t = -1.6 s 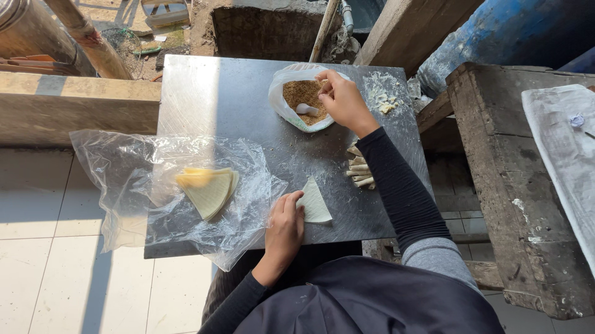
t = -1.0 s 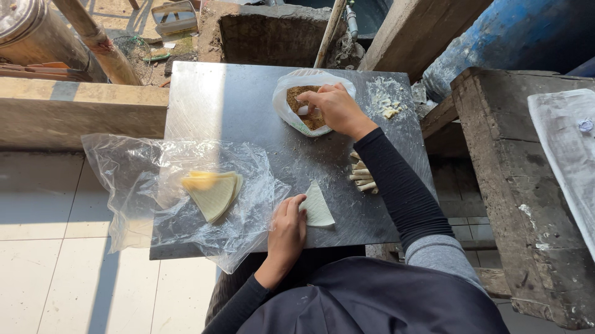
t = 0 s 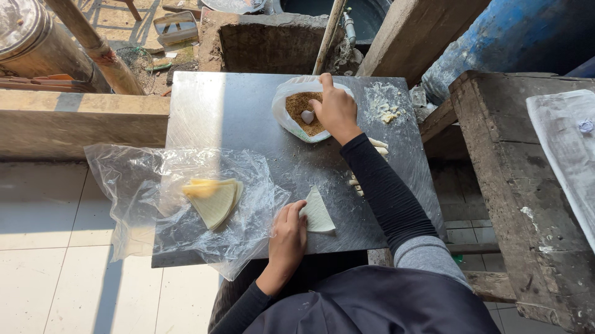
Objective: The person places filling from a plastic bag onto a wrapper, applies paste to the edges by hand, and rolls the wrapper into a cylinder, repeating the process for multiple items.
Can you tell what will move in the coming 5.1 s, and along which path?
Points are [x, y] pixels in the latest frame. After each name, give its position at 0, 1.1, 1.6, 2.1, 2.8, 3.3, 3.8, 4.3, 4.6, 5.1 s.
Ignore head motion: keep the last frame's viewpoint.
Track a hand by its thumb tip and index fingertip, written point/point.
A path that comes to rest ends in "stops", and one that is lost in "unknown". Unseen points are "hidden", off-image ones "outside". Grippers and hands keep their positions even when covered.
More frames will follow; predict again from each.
small plastic spoon: [308, 116] [317, 129] [328, 119] [317, 208] [330, 183] [322, 114] [315, 127] stops
left hand: [304, 216]/[302, 202] [303, 219]/[300, 202] [300, 221]/[294, 202] [300, 220]/[293, 201] [306, 214]/[299, 196] [309, 217]/[305, 197] [311, 220]/[309, 197] [312, 222]/[315, 196] [313, 221]/[318, 202] [319, 221]/[323, 205]
right hand: [313, 102]/[323, 81] [320, 123]/[317, 104] [339, 117]/[346, 101] [329, 202]/[322, 185] [338, 186]/[331, 174] [328, 117]/[338, 99] [336, 232]/[342, 216] [324, 221]/[329, 202] [322, 226]/[330, 200] [328, 219]/[333, 199]

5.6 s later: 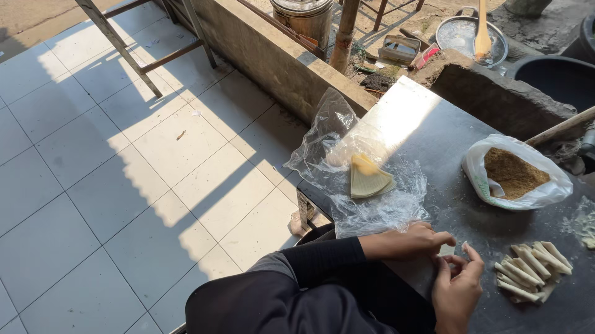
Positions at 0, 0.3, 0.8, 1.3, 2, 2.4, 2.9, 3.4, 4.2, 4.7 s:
single pastry wrapper: [446, 251] [445, 250] [452, 255] [454, 248] [455, 250] [455, 245] [472, 245] [534, 277] [545, 276] hidden
left hand: [442, 255]/[457, 244] [433, 255]/[448, 239] [437, 257]/[454, 244] [441, 248]/[460, 236] [443, 248]/[456, 237] [458, 238]/[462, 218] [467, 245]/[472, 225] [465, 253]/[465, 218] [381, 194]/[387, 173] [379, 180]/[377, 162]
right hand: [440, 258]/[466, 246] [440, 257]/[472, 249] [443, 266]/[470, 251] [449, 257]/[475, 247] [454, 254]/[477, 245] [460, 241]/[494, 238] [502, 259]/[527, 252] [549, 275]/[572, 270] [545, 278]/[574, 264] [544, 287]/[569, 272]

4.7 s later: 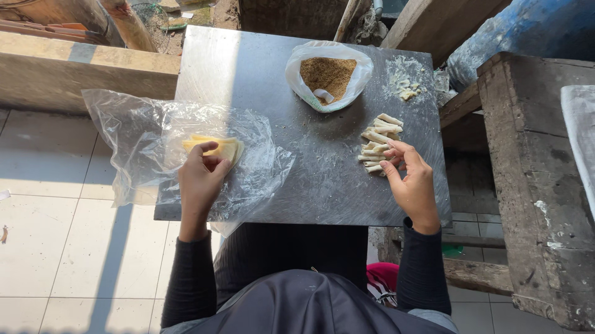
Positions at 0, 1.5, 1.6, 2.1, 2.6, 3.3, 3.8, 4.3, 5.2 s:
small plastic spoon: [324, 96] [324, 96] [324, 96] [324, 96] [324, 96] [317, 95] [321, 90] [332, 80] [334, 83]
single pastry wrapper: [213, 152] [333, 188] [331, 188] [328, 187] [326, 188] [321, 189] [325, 186] stops
left hand: [225, 160]/[214, 145] [321, 193]/[322, 176] [318, 192]/[317, 173] [312, 188]/[313, 175] [312, 188]/[310, 175] [309, 190]/[309, 178] [311, 190]/[310, 175] stops
right hand: [382, 162]/[389, 140] [353, 179]/[335, 170] [351, 175]/[333, 165] [343, 169]/[339, 160] [352, 107]/[345, 88] [322, 94]/[304, 77] [329, 84]/[315, 56] [335, 72]/[327, 57] [342, 76]/[345, 58]

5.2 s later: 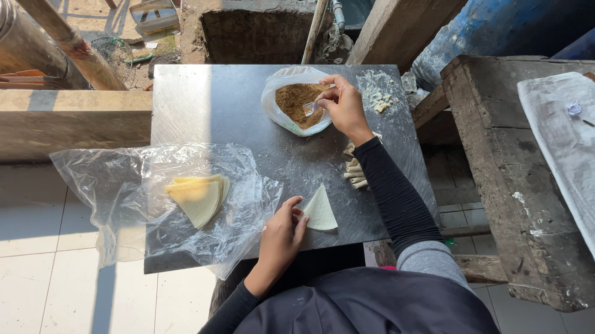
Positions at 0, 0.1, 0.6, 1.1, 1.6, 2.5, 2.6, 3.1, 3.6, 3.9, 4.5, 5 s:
small plastic spoon: [311, 108] [311, 110] [308, 117] [321, 115] [325, 211] [322, 125] [318, 107] [301, 122] stops
single pastry wrapper: [320, 211] [320, 211] [321, 211] [322, 212] [322, 217] [322, 215] [323, 214] [322, 210] [324, 208] [323, 208] [324, 203] [320, 199]
left hand: [306, 219]/[299, 200] [305, 220]/[298, 200] [304, 220]/[298, 199] [303, 219]/[296, 198] [302, 219]/[294, 198] [311, 215]/[305, 193] [312, 216]/[306, 193] [314, 216]/[311, 192] [316, 232]/[318, 204] [314, 223]/[320, 205] [316, 219]/[324, 198] [318, 208]/[313, 173]
right hand: [319, 101]/[320, 84] [320, 102]/[319, 86] [314, 107]/[305, 94] [333, 113]/[334, 94] [336, 200]/[323, 185] [337, 117]/[337, 103] [325, 104]/[326, 88] [340, 220]/[344, 206] [327, 220]/[333, 204] [327, 221]/[331, 204] [320, 225]/[337, 197] [320, 207]/[330, 179]

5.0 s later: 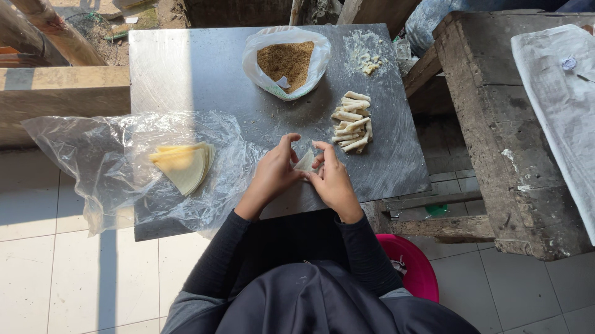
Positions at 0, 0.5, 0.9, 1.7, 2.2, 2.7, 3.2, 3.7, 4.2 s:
single pastry wrapper: [306, 165] [308, 164] [309, 169] [306, 166] [307, 167] [308, 162] [341, 145] [348, 149] [348, 149]
left hand: [304, 175]/[297, 140] [305, 175]/[300, 150] [302, 179]/[304, 157] [301, 170]/[295, 154] [302, 168]/[297, 151] [300, 152]/[290, 129] [194, 168]/[176, 150] [193, 166]/[179, 155] [195, 164]/[176, 144]
right hand: [307, 173]/[315, 145] [309, 173]/[320, 149] [309, 182]/[315, 158] [308, 168]/[319, 147] [310, 164]/[319, 144] [308, 138]/[323, 116] [341, 142]/[341, 126] [357, 149]/[359, 132] [355, 154]/[360, 137]

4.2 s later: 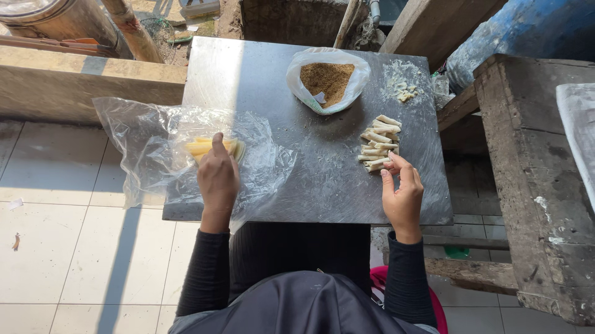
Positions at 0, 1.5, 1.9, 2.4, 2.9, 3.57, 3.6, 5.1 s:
stack of triangular wrappers: [214, 150] [424, 203] [412, 203] stops
stack of triangular wrappers: hidden [223, 161] [220, 153] [239, 139] [312, 190] [326, 192] [328, 191] [330, 186]
left hand: [230, 156]/[217, 135] [414, 203]/[418, 184] [242, 157]/[229, 139] [231, 137]/[224, 123] [318, 202]/[326, 189] [317, 218]/[314, 187] [317, 216]/[314, 186] [315, 201]/[313, 178]
right hand: [383, 170]/[391, 154] [448, 246]/[460, 233] [439, 252]/[451, 240] [444, 264]/[457, 251] [402, 158]/[403, 145] [400, 98]/[390, 94] [402, 99]/[394, 94] [341, 170]/[326, 161]

